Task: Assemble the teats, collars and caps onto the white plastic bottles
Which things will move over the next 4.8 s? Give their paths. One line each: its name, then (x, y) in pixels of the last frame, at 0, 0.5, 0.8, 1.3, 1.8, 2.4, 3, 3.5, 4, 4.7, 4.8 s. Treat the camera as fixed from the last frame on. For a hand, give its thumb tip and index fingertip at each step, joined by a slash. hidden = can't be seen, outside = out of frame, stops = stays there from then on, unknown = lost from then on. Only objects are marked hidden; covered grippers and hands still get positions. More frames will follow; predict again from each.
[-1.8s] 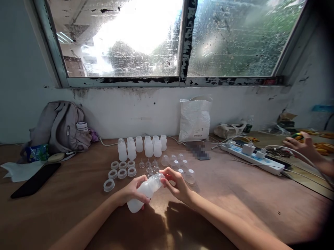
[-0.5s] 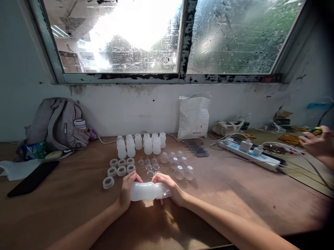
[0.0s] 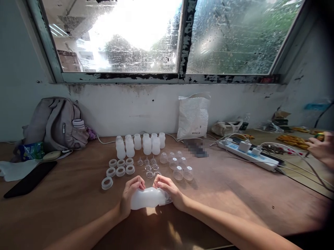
white bottle with collar and teat: (149, 198) (149, 194) (146, 187) (145, 185) (150, 185) (150, 186) (149, 176) (145, 181) (144, 176) (136, 143) (136, 142)
left hand: (140, 181)/(142, 192) (141, 179)/(145, 187) (135, 171)/(141, 181) (132, 171)/(137, 181) (141, 176)/(145, 178) (147, 192)/(144, 182) (151, 188)/(151, 175) (153, 196)/(153, 177) (148, 198)/(146, 177) (130, 174)/(130, 167) (130, 174)/(130, 169)
right hand: (158, 183)/(158, 188) (156, 182)/(159, 185) (158, 176)/(155, 179) (160, 182)/(156, 180) (165, 179)/(162, 174) (166, 172)/(165, 179) (160, 181)/(159, 163) (155, 190)/(151, 172) (144, 172)/(142, 160) (138, 134)/(137, 129) (138, 134)/(137, 128)

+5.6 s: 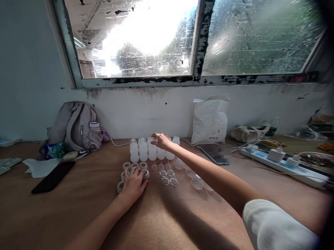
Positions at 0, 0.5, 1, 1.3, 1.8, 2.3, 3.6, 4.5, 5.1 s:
white screw collar: (145, 174) (150, 182) (162, 186) (161, 185) (159, 190) (160, 191) (163, 188) stops
clear silicone teat: (165, 180) (166, 181) (170, 186) (174, 185) (162, 190) stops
left hand: (146, 179)/(146, 175) (152, 186)/(152, 186) (162, 192)/(164, 183) (163, 191)/(165, 181) (164, 194)/(164, 186) (165, 196)/(165, 188) (161, 190)/(163, 185) (160, 189)/(161, 187) (162, 189)/(161, 188)
right hand: (152, 142)/(152, 137) (164, 177)/(163, 176) (169, 192)/(161, 182) (176, 187)/(166, 177) (168, 187)/(164, 187) (166, 188)/(164, 188) (168, 191)/(163, 183) (167, 191)/(164, 185) (165, 190)/(163, 187)

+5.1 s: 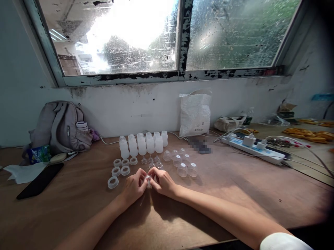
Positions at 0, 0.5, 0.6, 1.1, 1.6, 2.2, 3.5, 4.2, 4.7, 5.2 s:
white plastic bottle: (150, 144) (150, 144) (150, 144) (150, 144) (150, 144) (150, 144) (149, 145) (151, 149) (146, 180) (145, 180)
white screw collar: (148, 179) (148, 177) (148, 178) (148, 178) (147, 179) (142, 178) (139, 173) (140, 172) (135, 169) (143, 169)
clear silicone teat: (148, 181) (148, 180) (148, 180) (148, 180) (147, 178) (142, 174) (140, 170) (140, 169) (136, 165) (143, 164)
left hand: (147, 179)/(147, 179) (146, 181)/(147, 176) (146, 181)/(147, 176) (146, 181)/(147, 179) (145, 180)/(145, 180) (141, 175)/(141, 174) (140, 171)/(141, 170) (138, 169)/(140, 170) (130, 166)/(134, 165) (136, 167)/(142, 163)
right hand: (151, 180)/(149, 177) (152, 181)/(148, 174) (152, 181)/(148, 174) (152, 181)/(149, 175) (151, 181)/(148, 179) (149, 182)/(144, 175) (151, 142)/(151, 137) (151, 143)/(152, 141) (144, 192)/(143, 176) (142, 194)/(141, 181)

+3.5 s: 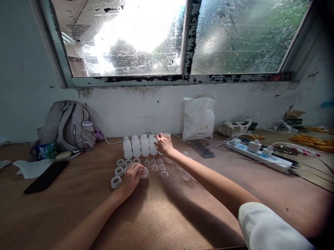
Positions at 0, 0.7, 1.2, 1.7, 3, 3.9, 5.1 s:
white plastic bottle: (153, 146) (157, 150) (150, 180) (149, 180) (152, 185) (153, 190) (156, 190)
white screw collar: (144, 174) (144, 172) (140, 169) (148, 169) (150, 176) (150, 176) (161, 173)
clear silicone teat: (144, 170) (144, 169) (141, 165) (148, 165) (150, 170) (150, 170) (163, 168)
left hand: (144, 171)/(145, 170) (143, 169)/(144, 171) (135, 165)/(139, 165) (142, 166)/(147, 163) (157, 185)/(152, 169) (157, 185)/(152, 168) (161, 190)/(161, 185)
right hand: (155, 143)/(155, 138) (155, 145)/(156, 142) (149, 192)/(147, 176) (146, 194)/(146, 181) (151, 199)/(147, 188) (159, 194)/(157, 168) (163, 168)/(160, 168)

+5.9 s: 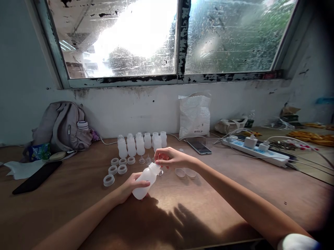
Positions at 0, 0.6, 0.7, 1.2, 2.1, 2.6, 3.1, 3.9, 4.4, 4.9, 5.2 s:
white plastic bottle: (145, 183) (144, 183) (145, 184) (145, 184) (146, 185) (140, 185) (116, 154) (130, 164) (137, 154) (148, 143) (148, 144)
white screw collar: (154, 168) (154, 169) (155, 170) (155, 170) (153, 168) (141, 166) (117, 146) (131, 151) (137, 144) (147, 136) (148, 137)
clear silicone teat: (157, 163) (157, 164) (157, 165) (157, 165) (147, 162) (141, 160) (118, 141) (131, 146) (138, 139) (148, 131) (148, 133)
left hand: (150, 183)/(153, 181) (151, 182)/(153, 181) (151, 184)/(153, 181) (151, 184)/(153, 181) (153, 182)/(152, 182) (147, 183)/(148, 181) (127, 157)/(122, 151) (136, 163)/(135, 160) (131, 160)/(126, 152) (126, 163)/(127, 162) (127, 165)/(127, 165)
right hand: (155, 163)/(158, 165) (154, 164)/(159, 166) (153, 165)/(161, 168) (154, 165)/(160, 168) (151, 161)/(161, 166) (131, 168)/(134, 166) (107, 150)/(113, 146) (127, 143)/(132, 143) (134, 139)/(139, 139) (146, 130)/(148, 131) (147, 133)/(148, 134)

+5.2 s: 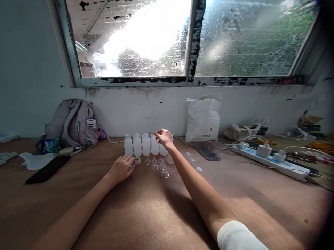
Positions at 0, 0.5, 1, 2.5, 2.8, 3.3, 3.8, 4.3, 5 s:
white screw collar: hidden hidden hidden (135, 172) (142, 174) (146, 171) (145, 174) (146, 178) (149, 174)
clear silicone teat: (165, 174) (165, 174) (165, 174) (165, 174) (165, 173) (154, 176) (148, 173) (148, 175) (149, 171)
left hand: (134, 165)/(134, 164) (134, 166)/(134, 165) (134, 168)/(134, 167) (140, 174)/(139, 168) (145, 177)/(147, 168) (149, 174)/(148, 168) (149, 177)/(150, 172) (150, 177)/(150, 174) (146, 168)/(146, 167)
right hand: (155, 134)/(156, 134) (155, 136)/(155, 136) (155, 136)/(155, 136) (152, 145)/(156, 145) (164, 173)/(166, 171) (150, 179)/(151, 177) (155, 174)/(150, 173) (155, 174)/(149, 173) (150, 170)/(150, 170)

